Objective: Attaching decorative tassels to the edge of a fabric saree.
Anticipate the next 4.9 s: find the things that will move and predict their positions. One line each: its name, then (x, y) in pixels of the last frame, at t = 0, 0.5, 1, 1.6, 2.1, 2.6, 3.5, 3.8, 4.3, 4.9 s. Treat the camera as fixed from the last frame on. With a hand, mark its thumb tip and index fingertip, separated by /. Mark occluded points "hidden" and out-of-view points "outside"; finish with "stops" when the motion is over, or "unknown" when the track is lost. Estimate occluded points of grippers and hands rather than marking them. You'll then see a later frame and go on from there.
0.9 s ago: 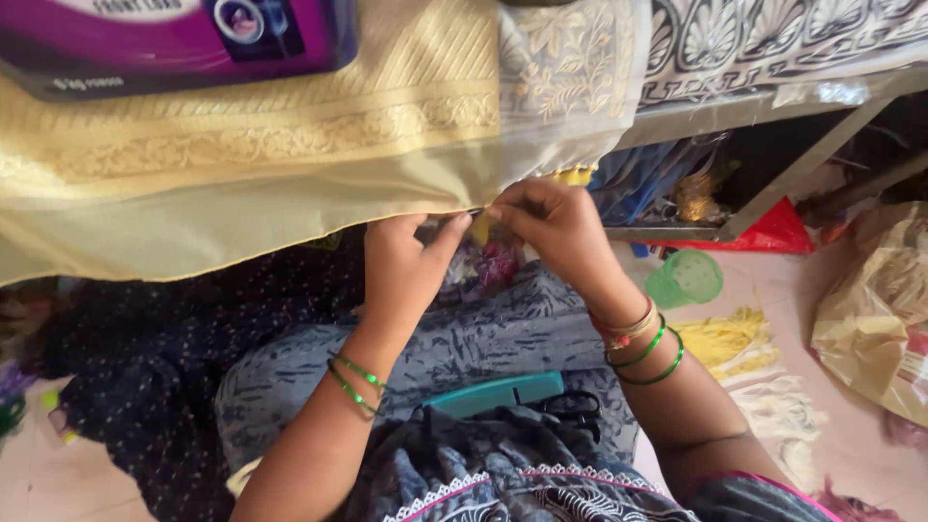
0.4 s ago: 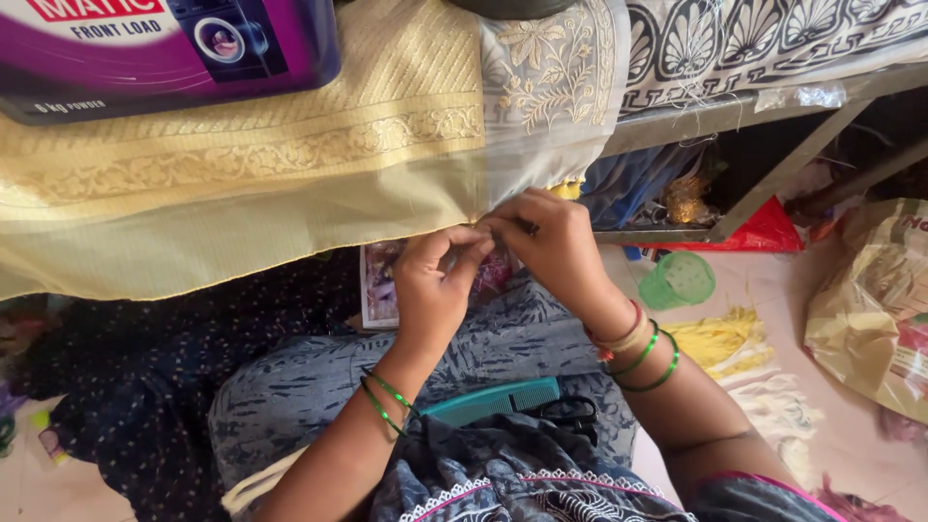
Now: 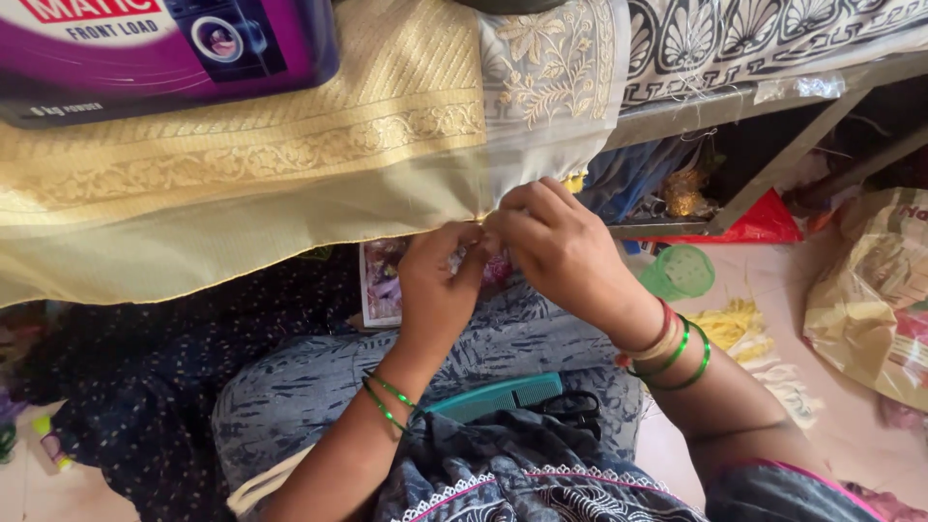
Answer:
small yellow tassel: (480, 228) (470, 238) (494, 245) (495, 235) (489, 231) (475, 238) (481, 244) (482, 247) (495, 246) (491, 251)
left hand: (484, 244)/(484, 236) (474, 242)/(471, 239) (485, 262)/(485, 257) (465, 241)/(501, 196) (458, 230)/(467, 212) (457, 213)/(449, 215) (474, 230)/(467, 231) (471, 235)/(461, 233) (493, 245)/(487, 241) (490, 244)/(481, 237)
right hand: (510, 239)/(496, 224) (494, 249)/(476, 226) (513, 205)/(505, 201) (527, 232)/(520, 219) (525, 223)/(518, 216) (530, 239)/(495, 228) (498, 228)/(489, 206) (493, 240)/(478, 219) (516, 243)/(507, 231) (522, 236)/(523, 230)

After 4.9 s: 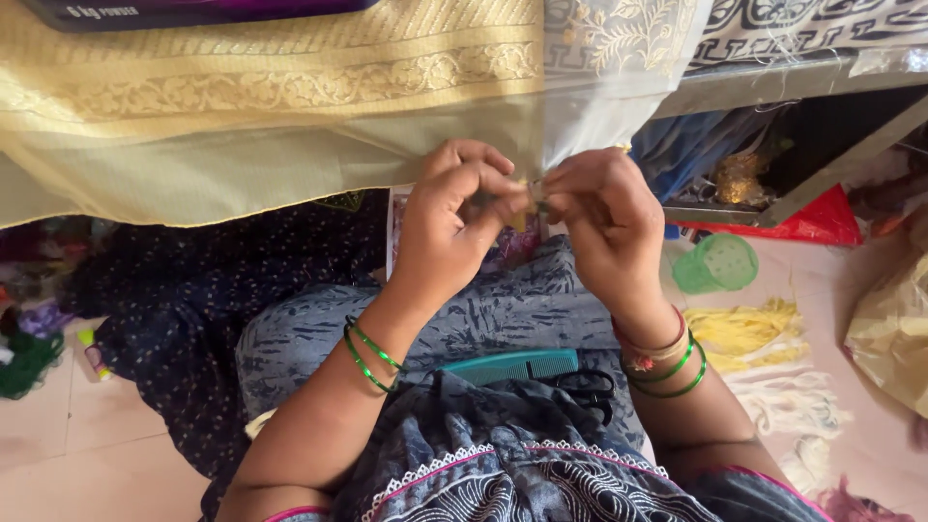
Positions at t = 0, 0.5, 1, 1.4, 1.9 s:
black-handled scissors: (577, 387) (577, 387) (597, 402) (607, 409) (637, 316)
small yellow tassel: (522, 209) (510, 200) (512, 187) (516, 138) (515, 158)
left hand: (521, 202)/(513, 193) (489, 184)/(481, 192) (500, 196)/(492, 193) (491, 148)/(485, 150) (487, 174)/(481, 175)
right hand: (557, 196)/(559, 189) (565, 205)/(569, 200) (558, 369)/(552, 360) (645, 445)/(630, 420) (651, 381)/(655, 365)

